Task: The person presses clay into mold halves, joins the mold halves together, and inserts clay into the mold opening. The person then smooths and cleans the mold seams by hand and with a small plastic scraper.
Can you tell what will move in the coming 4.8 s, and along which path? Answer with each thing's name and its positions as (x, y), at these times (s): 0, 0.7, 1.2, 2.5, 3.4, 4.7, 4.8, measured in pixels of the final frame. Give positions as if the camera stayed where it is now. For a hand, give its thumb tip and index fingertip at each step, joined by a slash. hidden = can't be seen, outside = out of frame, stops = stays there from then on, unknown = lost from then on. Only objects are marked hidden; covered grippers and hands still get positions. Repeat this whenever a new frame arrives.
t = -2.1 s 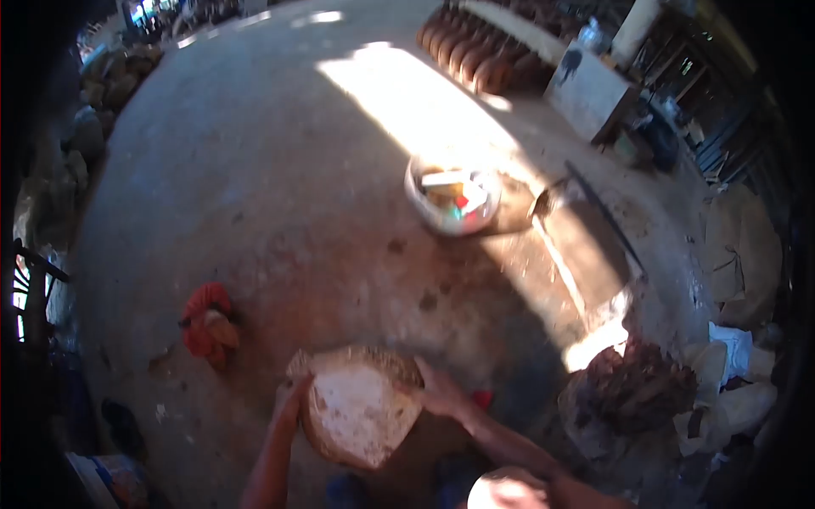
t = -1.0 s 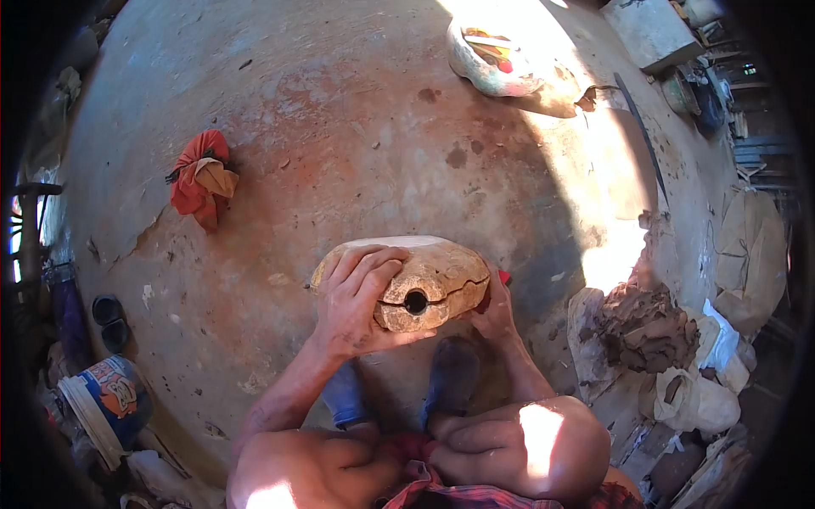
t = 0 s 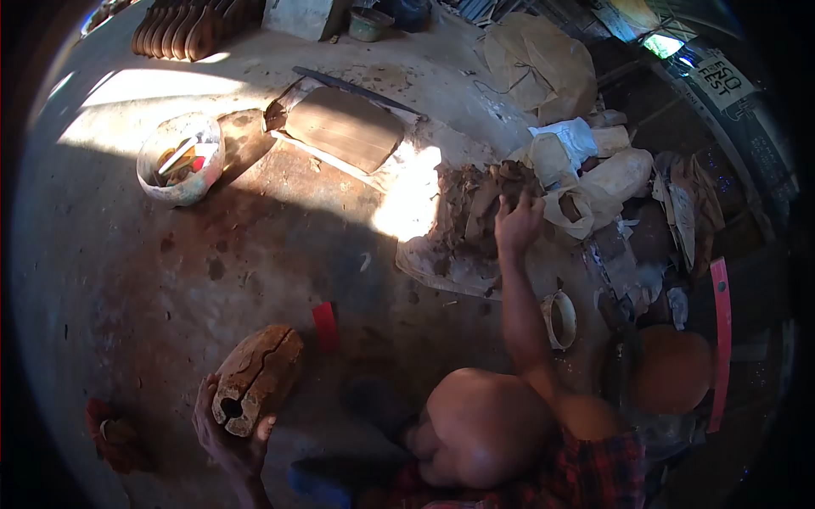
tan two-part plaster mold: (257, 377) (241, 391) (218, 432) hidden (238, 404) (229, 420) (228, 421)
small piece of brown clay: hidden hidden hidden (115, 492) (217, 388) hidden hidden
left hand: (277, 419)/(209, 384) (276, 413)/(209, 382) (244, 444)/(199, 399) (122, 497)/(149, 470) (190, 401)/(195, 401) stops
right hand: (502, 196)/(522, 185) (498, 196)/(504, 197) (248, 405)/(235, 401) unknown

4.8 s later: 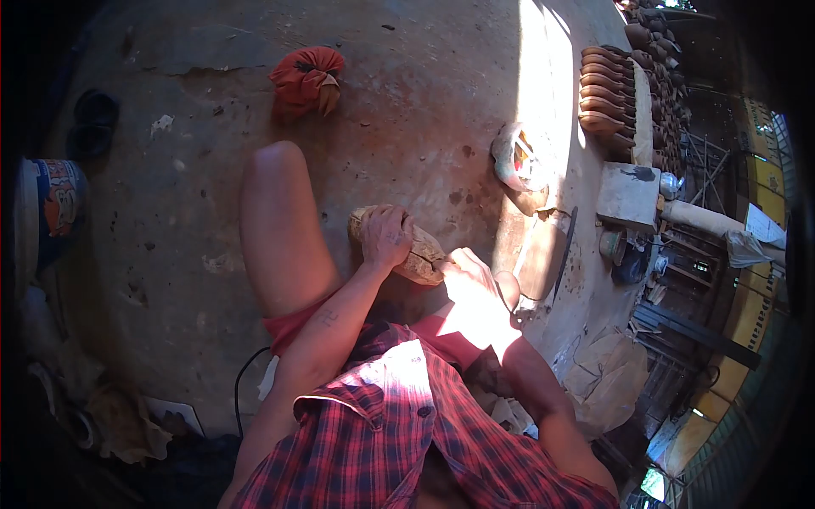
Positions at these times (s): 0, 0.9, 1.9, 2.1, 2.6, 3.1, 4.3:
tan two-part plaster mold: (405, 248) (412, 250) (415, 252) (416, 254) (416, 253) (416, 252) (489, 272)
right hand: (449, 278)/(445, 273) (448, 281)/(453, 279) (434, 285)/(439, 280) (433, 285)/(437, 282) (432, 283)/(440, 278) (439, 286)/(446, 279) (497, 276)/(506, 270)

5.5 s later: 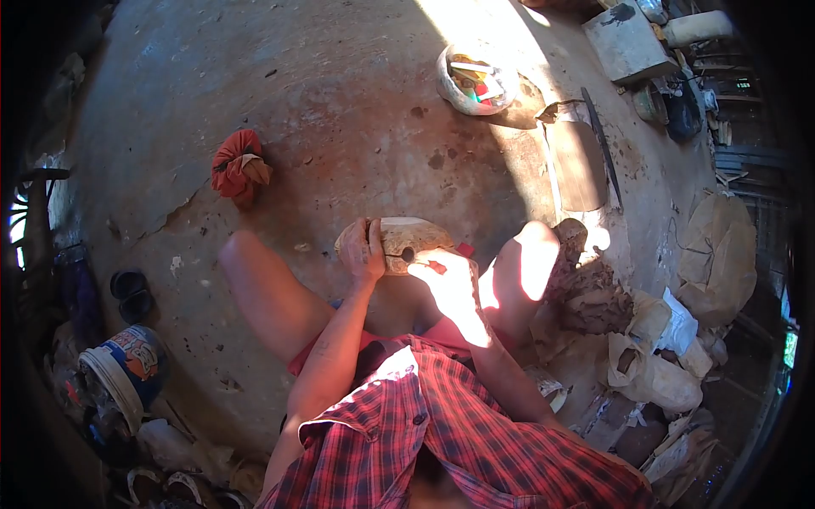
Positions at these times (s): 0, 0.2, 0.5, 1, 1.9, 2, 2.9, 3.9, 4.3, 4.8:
right hand: (415, 265)/(419, 256) (415, 266)/(418, 256) (415, 262)/(415, 254) (406, 258)/(410, 254) (391, 275)/(408, 253) (390, 275)/(407, 254) (373, 279)/(401, 269) (391, 280)/(409, 266) (398, 280)/(408, 263) (390, 268)/(407, 263)

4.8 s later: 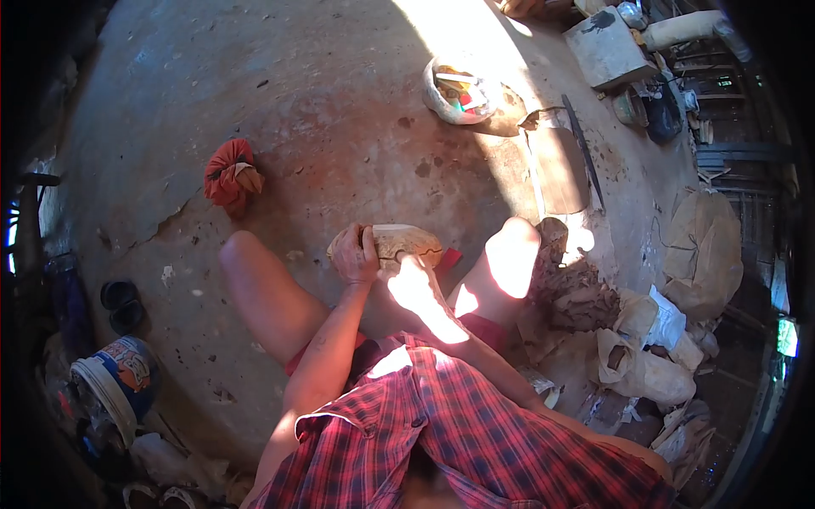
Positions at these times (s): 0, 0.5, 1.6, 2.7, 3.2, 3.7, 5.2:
tan two-part plaster mold: (391, 247) (392, 249) (436, 267) (392, 244) stops
left hand: (368, 227)/(366, 230) (368, 228)/(363, 235) (465, 180)/(492, 205) (397, 255)/(383, 241) (396, 253)/(385, 237) (394, 251)/(386, 237) (388, 248)/(379, 230)
right hand: (383, 271)/(399, 267) (379, 274)/(394, 273) (476, 231)/(484, 204) (400, 263)/(418, 238) (401, 263)/(413, 236) (401, 263)/(413, 235) (401, 268)/(425, 228)

